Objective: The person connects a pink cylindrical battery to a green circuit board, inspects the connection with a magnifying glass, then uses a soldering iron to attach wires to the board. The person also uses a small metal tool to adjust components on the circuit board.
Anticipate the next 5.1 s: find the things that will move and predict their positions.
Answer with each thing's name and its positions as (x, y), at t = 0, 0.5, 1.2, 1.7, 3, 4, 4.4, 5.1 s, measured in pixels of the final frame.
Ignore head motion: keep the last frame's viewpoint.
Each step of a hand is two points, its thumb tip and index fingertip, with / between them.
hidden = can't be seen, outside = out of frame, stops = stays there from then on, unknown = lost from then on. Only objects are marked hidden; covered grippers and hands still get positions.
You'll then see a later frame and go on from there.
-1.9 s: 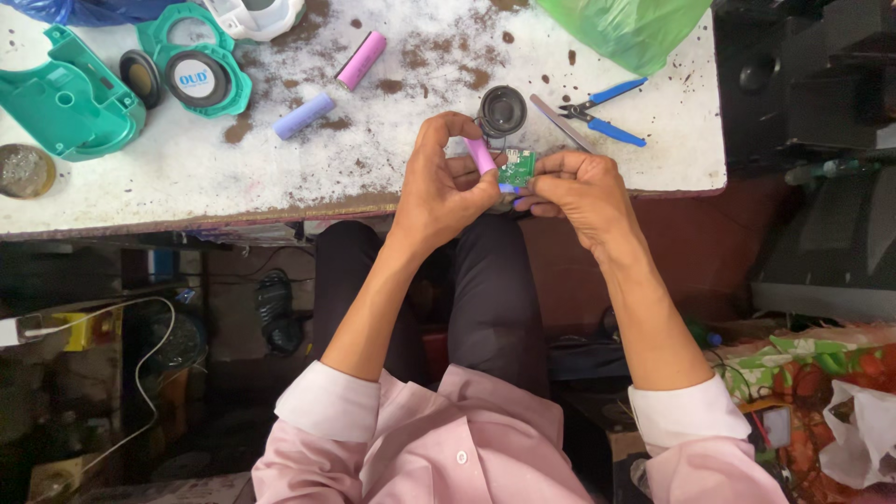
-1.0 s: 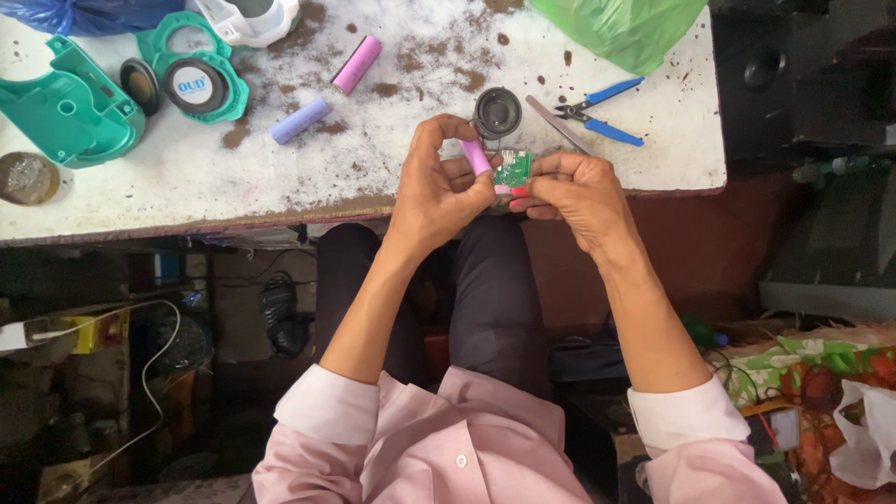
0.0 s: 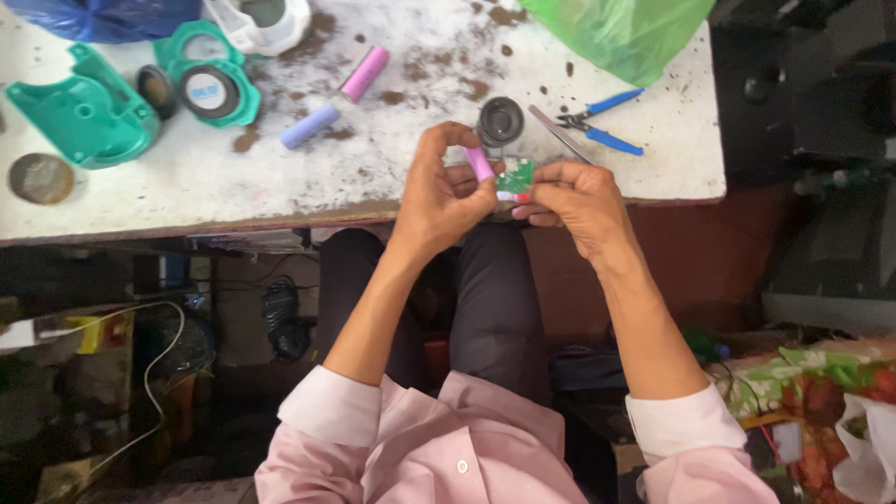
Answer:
pink cylindrical battery: (479, 164) (428, 104) (418, 88) (409, 81) (395, 88) (421, 88) stops
green circuit board: (515, 175) (481, 126) (452, 98) stops
black magnifying glass: hidden hidden hidden hidden hidden (502, 130) (494, 146) (499, 140)
wooden tool drawer: hidden hidden hidden (231, 163) (263, 190) (276, 182) stops
left hand: (493, 182)/(474, 137) (444, 122)/(425, 82) (432, 103)/(414, 66) (428, 99)/(405, 59) (415, 96)/(393, 55) (431, 105)/(413, 66) stops
right hand: (536, 188)/(530, 184) (504, 135)/(498, 131) (395, 188)/(399, 186) (233, 156)/(243, 114) (307, 177)/(335, 169) (479, 173)/(499, 146) stops

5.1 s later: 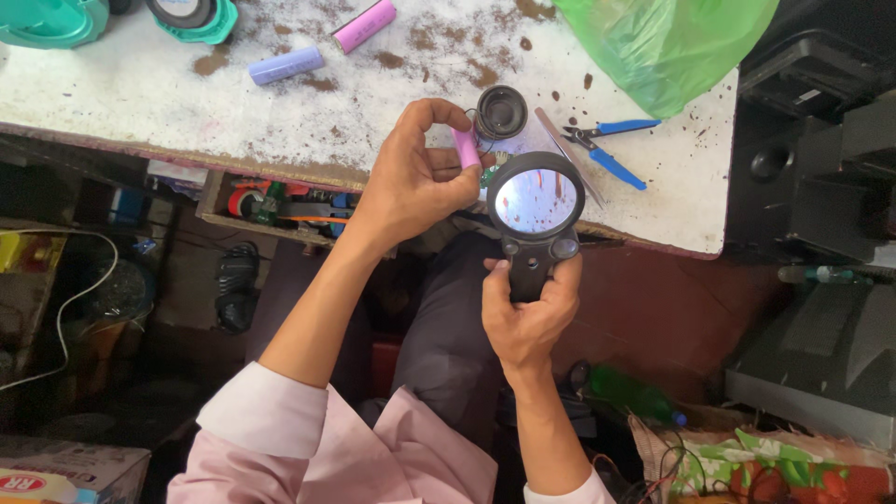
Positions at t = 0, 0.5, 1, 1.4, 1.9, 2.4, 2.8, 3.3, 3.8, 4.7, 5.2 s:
pink cylindrical battery: (466, 147) (467, 147) (467, 147) (468, 147) (468, 150) (468, 149) (468, 148) (465, 149) (465, 148) (440, 115) (443, 131)
black magnifying glass: (535, 224) (536, 225) (536, 225) (536, 225) (536, 228) (534, 240) (535, 240) (718, 196) (688, 170) (674, 172) (667, 174)
left hand: (473, 170)/(462, 123) (474, 171)/(464, 122) (474, 170)/(463, 121) (474, 170)/(464, 120) (475, 173)/(465, 123) (473, 172)/(463, 122) (474, 172)/(464, 121) (472, 175)/(463, 122) (474, 173)/(463, 125) (473, 144)/(452, 90) (457, 152)/(446, 113)
right hand: (502, 259)/(532, 237) (503, 260)/(531, 237) (504, 261)/(533, 236) (504, 261)/(532, 238) (503, 263)/(532, 241) (502, 272)/(532, 254) (504, 273)/(534, 254) (685, 239)/(708, 235) (686, 198)/(716, 198) (423, 210)/(423, 199) (268, 257)/(274, 231)

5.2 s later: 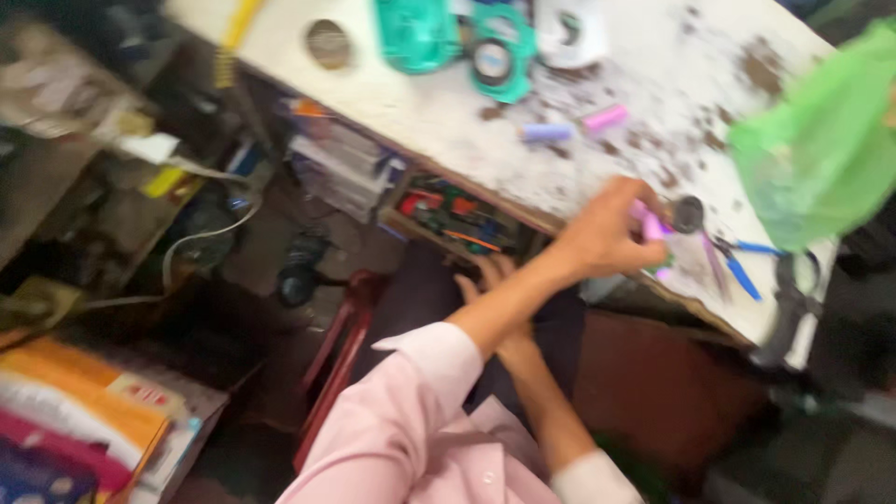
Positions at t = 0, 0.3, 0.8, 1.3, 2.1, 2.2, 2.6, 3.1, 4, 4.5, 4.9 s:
pink cylindrical battery: (651, 227) (652, 228) (647, 211) (642, 222) (618, 209) (619, 211) (579, 184) (588, 196) (585, 196) (591, 179) (592, 175)
green circuit board: (666, 260) (666, 260) (666, 260) (666, 260) (666, 260) (666, 260) (637, 251) (652, 256) (668, 254) stops
wooden tool drawer: (459, 224) (460, 218) (469, 190) hidden hidden hidden hidden hidden hidden hidden hidden
left hand: (661, 247)/(656, 215) (657, 239)/(653, 207) (679, 238)/(670, 176) (645, 243)/(641, 194) (615, 234)/(618, 182) (615, 236)/(617, 183) (582, 210)/(583, 155) (585, 220)/(606, 168) (566, 226)/(596, 172) (486, 176)/(479, 139) (314, 89)/(292, 59)
right hand: (451, 271)/(460, 252) (444, 232)/(456, 213) (467, 212)/(470, 203) (610, 319)/(610, 326) (645, 279)/(672, 267) (622, 275)/(659, 252) (631, 269)/(658, 249) (671, 254)/(678, 252) (584, 208)/(599, 194) (585, 182)/(598, 175) (581, 183)/(601, 177)

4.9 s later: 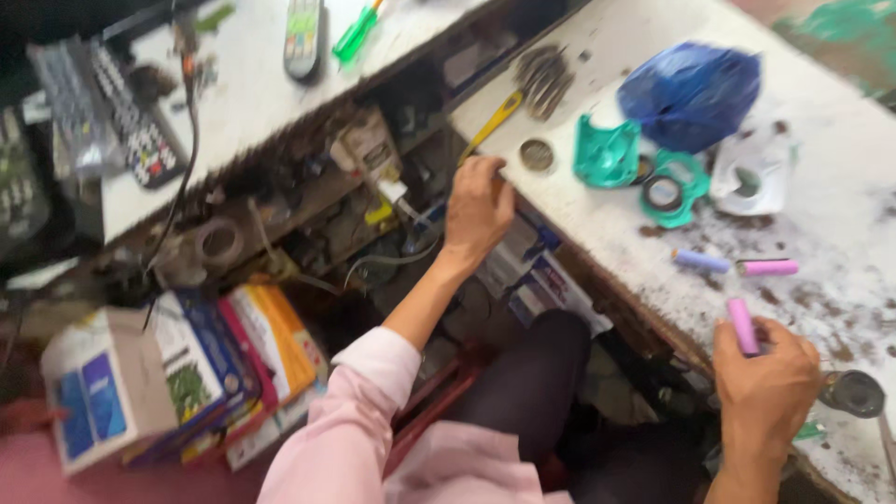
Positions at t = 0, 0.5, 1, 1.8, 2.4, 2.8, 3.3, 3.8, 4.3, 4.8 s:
small round flux tin: (536, 154) (536, 154) (521, 163) (700, 361) (731, 351) (726, 357) (724, 362) (723, 363) (690, 321) (686, 314)
thin red wire: (788, 384) (788, 384) (788, 384) (796, 376) (764, 360) (757, 363) (753, 363) (754, 360) (765, 358) (758, 372)
left hand: (507, 184)/(501, 162) (494, 231)/(489, 213) (507, 183)/(500, 156) (710, 387)/(696, 337) (740, 379)/(729, 329) (733, 384)/(728, 334) (730, 388)/(730, 340) (730, 388)/(730, 340) (703, 347)/(706, 298) (748, 365)/(747, 363)
right hand: (727, 329)/(753, 332) (753, 352)/(772, 350) (782, 443)/(793, 439) (806, 370)/(800, 372) (770, 377)/(780, 365) (761, 370)/(771, 358) (761, 369)/(762, 364) (760, 364)/(762, 363) (764, 369)/(774, 360) (761, 385)/(767, 375)

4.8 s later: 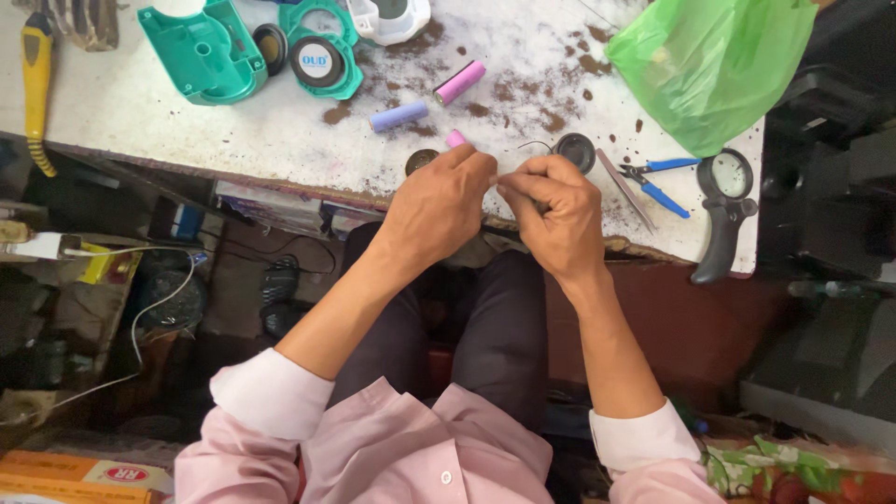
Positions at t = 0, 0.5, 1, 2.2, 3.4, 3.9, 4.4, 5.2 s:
small round flux tin: (421, 164) (421, 164) (421, 164) (465, 196) (462, 197) (463, 198) (464, 197) (443, 193)
thin red wire: (496, 181) (504, 182) (499, 189) (486, 183) (479, 181) (476, 181) (478, 181) (492, 185)
left hand: (486, 180)/(485, 178) (474, 174)/(475, 164) (487, 188)/(477, 202) (483, 213)/(453, 173) (476, 218)/(452, 174) (474, 221)/(453, 176) (473, 221)/(454, 175) (461, 212)/(433, 171)
right hand: (506, 189)/(504, 178) (509, 189)/(511, 177) (509, 197)/(507, 186) (490, 187)/(494, 180) (481, 186)/(483, 178) (477, 186)/(480, 178) (477, 186)/(481, 182) (494, 196)/(498, 184)

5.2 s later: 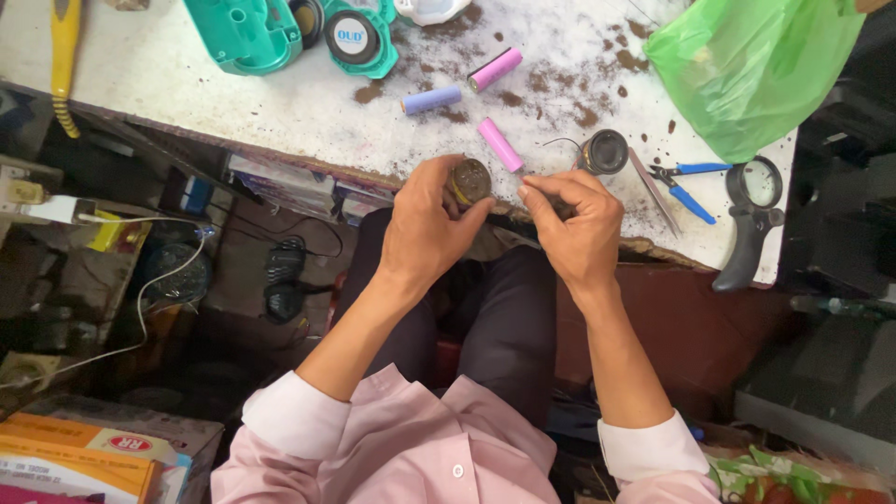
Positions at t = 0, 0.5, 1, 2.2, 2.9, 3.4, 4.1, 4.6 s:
small round flux tin: (469, 183) (481, 191) (481, 191) (476, 190) (470, 203) (488, 180) (514, 184) (514, 187)
thin red wire: (521, 178) (504, 180) (504, 180) (508, 180) (542, 154) stops
thin black wire: (563, 139) (563, 139) (563, 139) (563, 139) (563, 139) (571, 137) (537, 169) (535, 169)
left hand: (488, 204)/(463, 159) (495, 213)/(475, 162) (496, 215)/(475, 165) (491, 216)/(470, 167) (486, 223)/(459, 173) (505, 202)/(481, 152) (531, 203)/(508, 169) (528, 206)/(508, 167)
right hand: (523, 189)/(528, 177) (507, 188)/(507, 178) (508, 187)/(510, 180) (514, 186)/(516, 175) (590, 158)/(601, 146) (574, 144)/(580, 133) (544, 176)/(546, 166) (537, 180)/(539, 170)

